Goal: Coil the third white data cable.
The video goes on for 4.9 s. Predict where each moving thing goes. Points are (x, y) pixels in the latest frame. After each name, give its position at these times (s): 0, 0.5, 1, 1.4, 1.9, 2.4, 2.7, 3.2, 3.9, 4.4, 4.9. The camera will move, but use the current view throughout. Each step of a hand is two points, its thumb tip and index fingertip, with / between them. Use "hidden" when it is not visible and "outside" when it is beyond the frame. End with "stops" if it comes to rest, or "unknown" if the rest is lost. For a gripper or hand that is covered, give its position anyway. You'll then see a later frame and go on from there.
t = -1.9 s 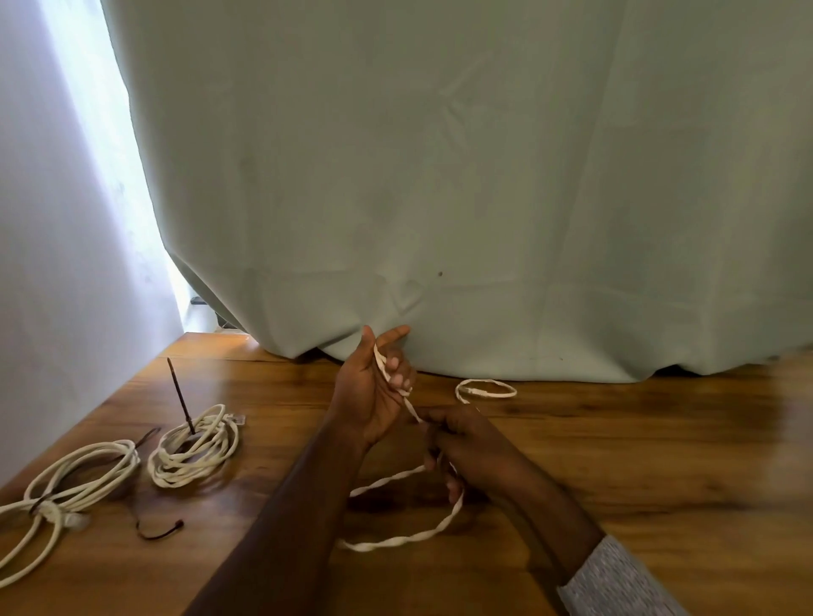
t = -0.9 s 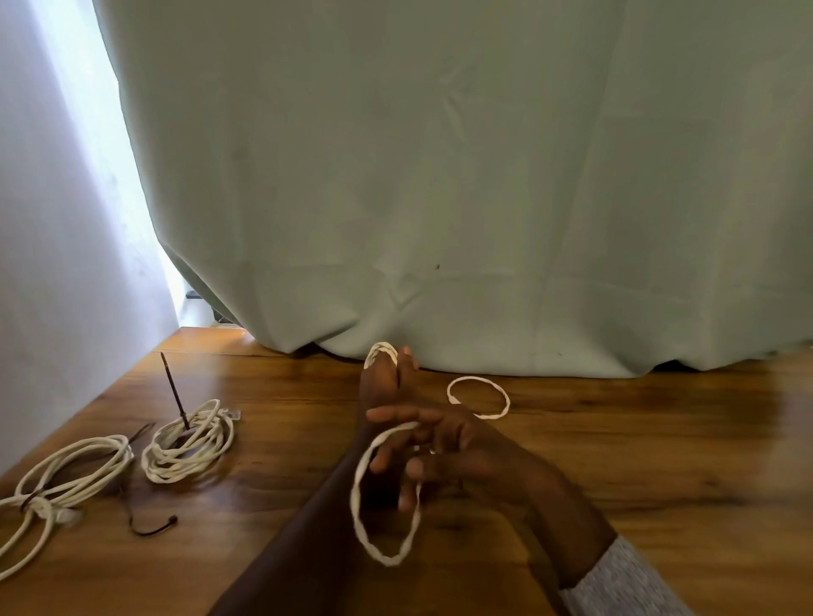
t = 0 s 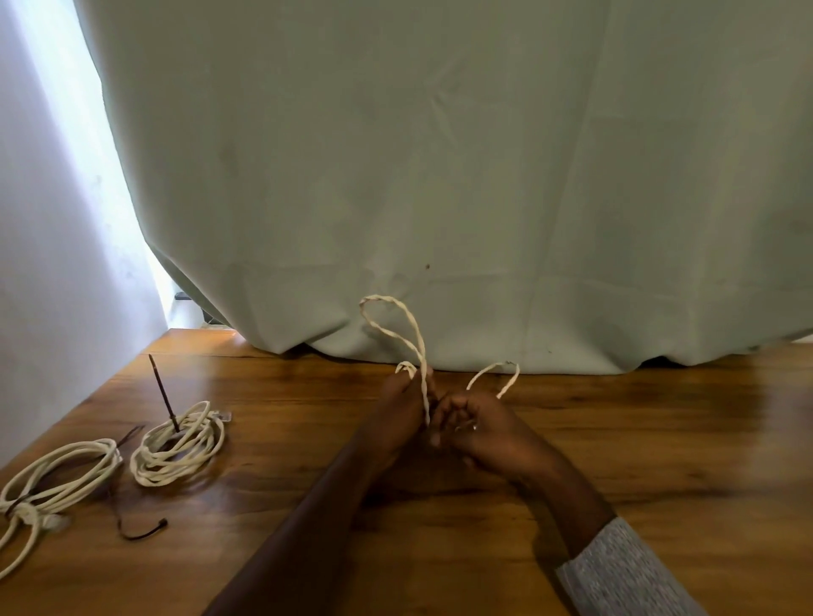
white data cable: (419, 358) (428, 366) (445, 399) (448, 401) (448, 405) (445, 382) (426, 375) (387, 371) (403, 372) (394, 354) (375, 383)
left hand: (427, 369)/(435, 393) (437, 371)/(437, 406) (455, 383)/(429, 423) (451, 377)/(431, 414) (462, 382)/(480, 437) (447, 351)/(490, 392) (399, 319)/(455, 331) (357, 314)/(392, 308) (366, 319)/(406, 322) (415, 339)/(427, 328) (372, 340)/(396, 343)
right hand: (434, 440)/(431, 430) (463, 372)/(472, 383) (486, 381)/(476, 376) (451, 380)/(436, 387) (467, 367)/(451, 383) (448, 378)/(436, 383) (431, 407)/(424, 372) (408, 424)/(398, 377) (455, 449)/(424, 417) (430, 442)/(408, 406) (384, 466)/(379, 412)

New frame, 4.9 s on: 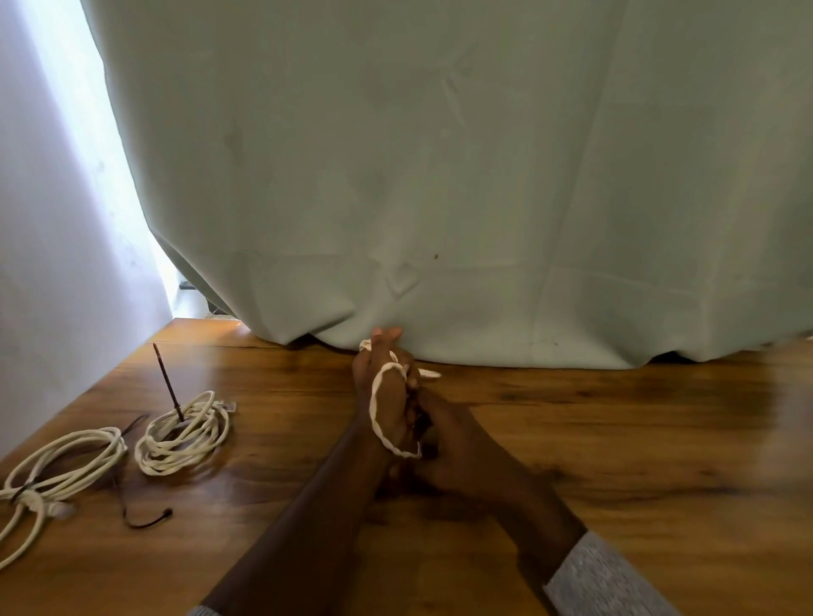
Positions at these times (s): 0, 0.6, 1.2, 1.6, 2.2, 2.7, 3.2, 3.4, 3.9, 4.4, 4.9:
white data cable: (381, 375) (446, 376) (434, 371) (411, 400) (482, 410) (460, 392) (455, 385) (451, 385) (463, 376) (416, 362) (401, 363)
left hand: (378, 331)/(402, 335) (447, 363)/(445, 394) (453, 370)/(445, 399) unknown
right hand: (390, 459)/(385, 404) (530, 337)/(540, 331) (511, 348)/(493, 334) (440, 431)/(438, 426) (484, 348)/(481, 365) (496, 351)/(481, 384) (488, 361)/(474, 360) (492, 358)/(480, 352) (483, 360)/(462, 363) (430, 407)/(408, 404) (423, 439)/(407, 436)

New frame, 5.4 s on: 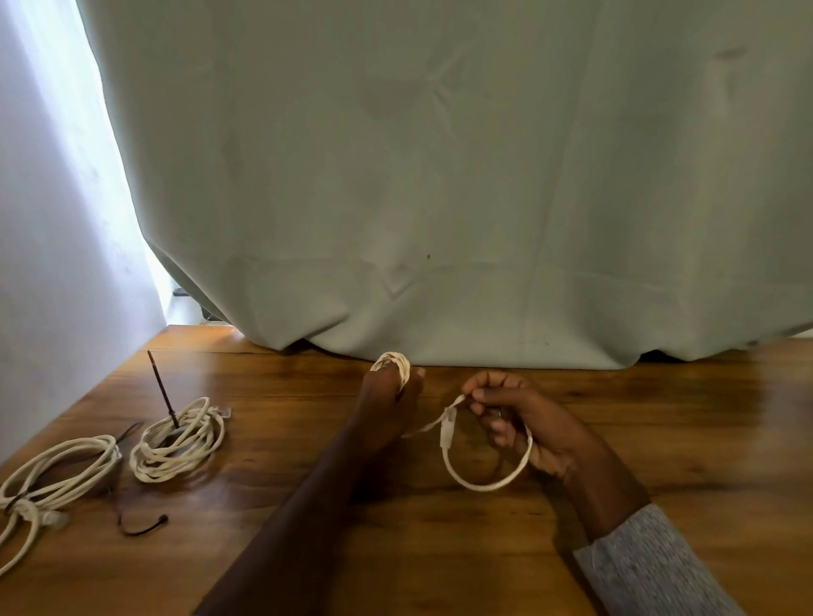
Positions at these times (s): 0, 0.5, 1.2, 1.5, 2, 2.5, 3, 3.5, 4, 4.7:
white data cable: (403, 375) (405, 367) (450, 392) (431, 391) (448, 403) (435, 400) (443, 397) (440, 376) (403, 356) (356, 362)
left hand: (418, 365)/(404, 395) (427, 363)/(413, 389) (469, 396)/(460, 428) (425, 350)/(447, 408) (443, 357)/(464, 420) (440, 365)/(442, 413) (440, 356)/(443, 407) (428, 338)/(466, 370) (375, 316)/(428, 322) (325, 316)/(365, 320)
right hand: (469, 398)/(458, 394) (492, 404)/(474, 401) (519, 342)/(548, 319) (454, 391)/(445, 382) (464, 379)/(453, 375) (478, 368)/(468, 369) (483, 364)/(473, 365) (450, 382)/(429, 375) (412, 422)/(410, 412) (412, 422)/(416, 429)

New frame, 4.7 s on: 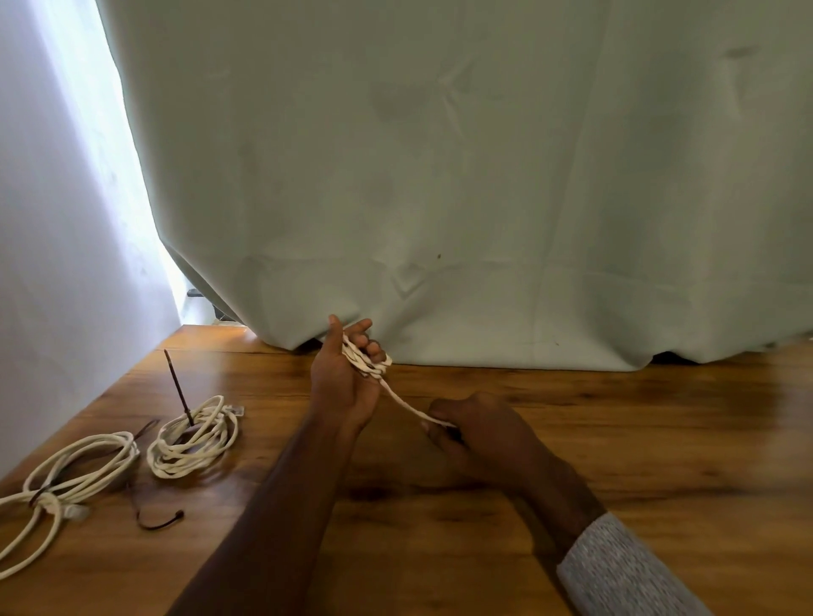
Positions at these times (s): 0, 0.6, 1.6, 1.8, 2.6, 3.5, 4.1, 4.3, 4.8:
white data cable: (367, 362) (388, 348) (450, 408) (452, 400) (467, 380) (457, 411) (312, 463) (230, 493) (111, 524)
left hand: (336, 316)/(376, 321) (413, 340)/(423, 366) (457, 382)/(448, 421) (459, 366)/(455, 418) (469, 375)/(468, 371) (454, 380)/(479, 399) (280, 434)/(292, 461) (188, 458)/(219, 471) (38, 497)/(73, 501)
right hand: (423, 422)/(426, 429) (424, 431)/(432, 434) (464, 371)/(442, 388) (483, 360)/(451, 403) (508, 350)/(481, 385) (493, 360)/(474, 409) (329, 416)/(313, 447) (261, 436)/(246, 469) (174, 525)/(181, 515)

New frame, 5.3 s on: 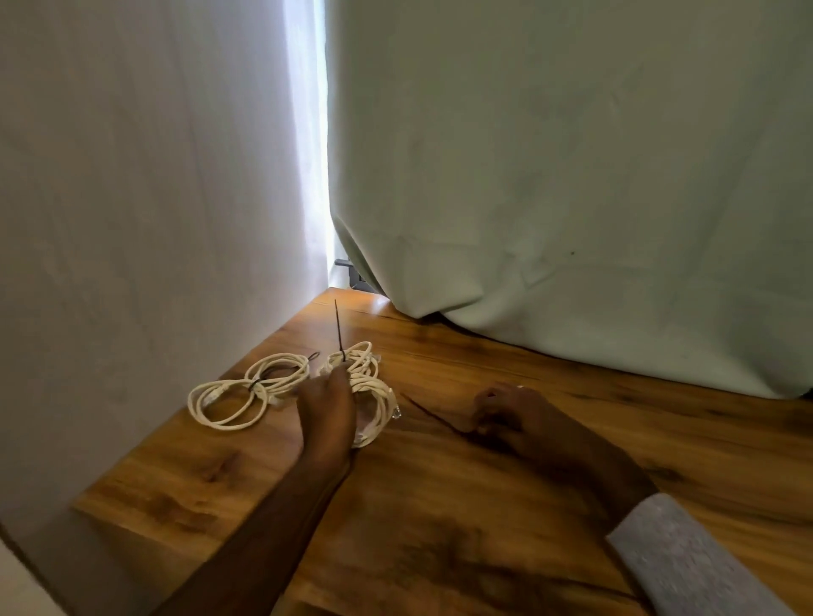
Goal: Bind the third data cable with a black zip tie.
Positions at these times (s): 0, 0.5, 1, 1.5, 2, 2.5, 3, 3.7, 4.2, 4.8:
white data cable: (373, 404) (484, 363) (482, 354) (489, 358) (517, 371) (514, 376) (524, 395) (539, 406) (552, 406) (552, 399)
black zip tie: (443, 422) (524, 414) (528, 378) (519, 369) (511, 349) (504, 330) (543, 332) (561, 348) (565, 376) (558, 376)
left hand: (341, 369)/(359, 373) (456, 335)/(472, 346) (455, 327)/(471, 336) (461, 332)/(477, 342) (504, 344)/(513, 366) (507, 349)/(508, 368) (533, 353)/(537, 372) (545, 359)/(543, 380) (572, 359)/(573, 378) (563, 360)/(578, 363)
right hand: (478, 430)/(467, 426) (542, 416)/(546, 408) (553, 397)/(557, 398) (539, 389)/(548, 390) (522, 365)/(537, 372) (533, 375)/(527, 364) (529, 362)/(533, 350) (556, 366)/(557, 358) (568, 363)/(567, 359) (573, 358)/(579, 351)

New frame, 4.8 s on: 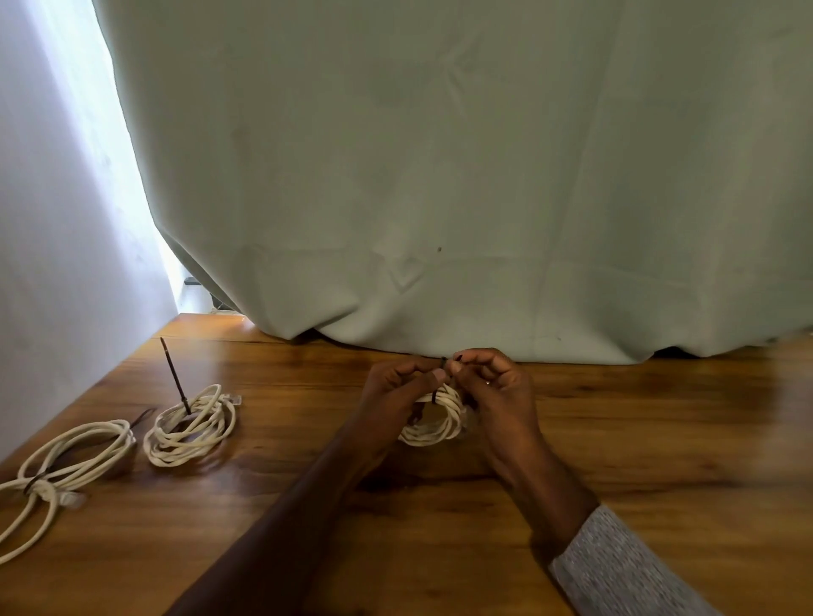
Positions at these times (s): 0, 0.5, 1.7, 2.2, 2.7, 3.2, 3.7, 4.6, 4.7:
white data cable: (433, 419) (434, 421) (427, 424) (430, 416) (430, 414) (420, 409) (417, 407) (423, 399) (424, 399)
black zip tie: (436, 392) (437, 398) (432, 402) (446, 375) (440, 373) (436, 370) (423, 374) (438, 370) (448, 363)
left hand: (441, 371)/(454, 374) (440, 374)/(452, 375) (438, 375)/(435, 400) (423, 362)/(417, 392) (414, 363)/(412, 389) (401, 357)/(398, 385) (398, 357)/(395, 385) (427, 360)/(422, 357) (430, 367)/(425, 358)
right hand: (450, 367)/(456, 359) (452, 370)/(450, 361) (449, 367)/(443, 370) (470, 352)/(461, 358) (468, 348)/(457, 355) (468, 345)/(458, 354) (445, 366)/(436, 354) (451, 362)/(454, 351) (456, 358)/(457, 350)

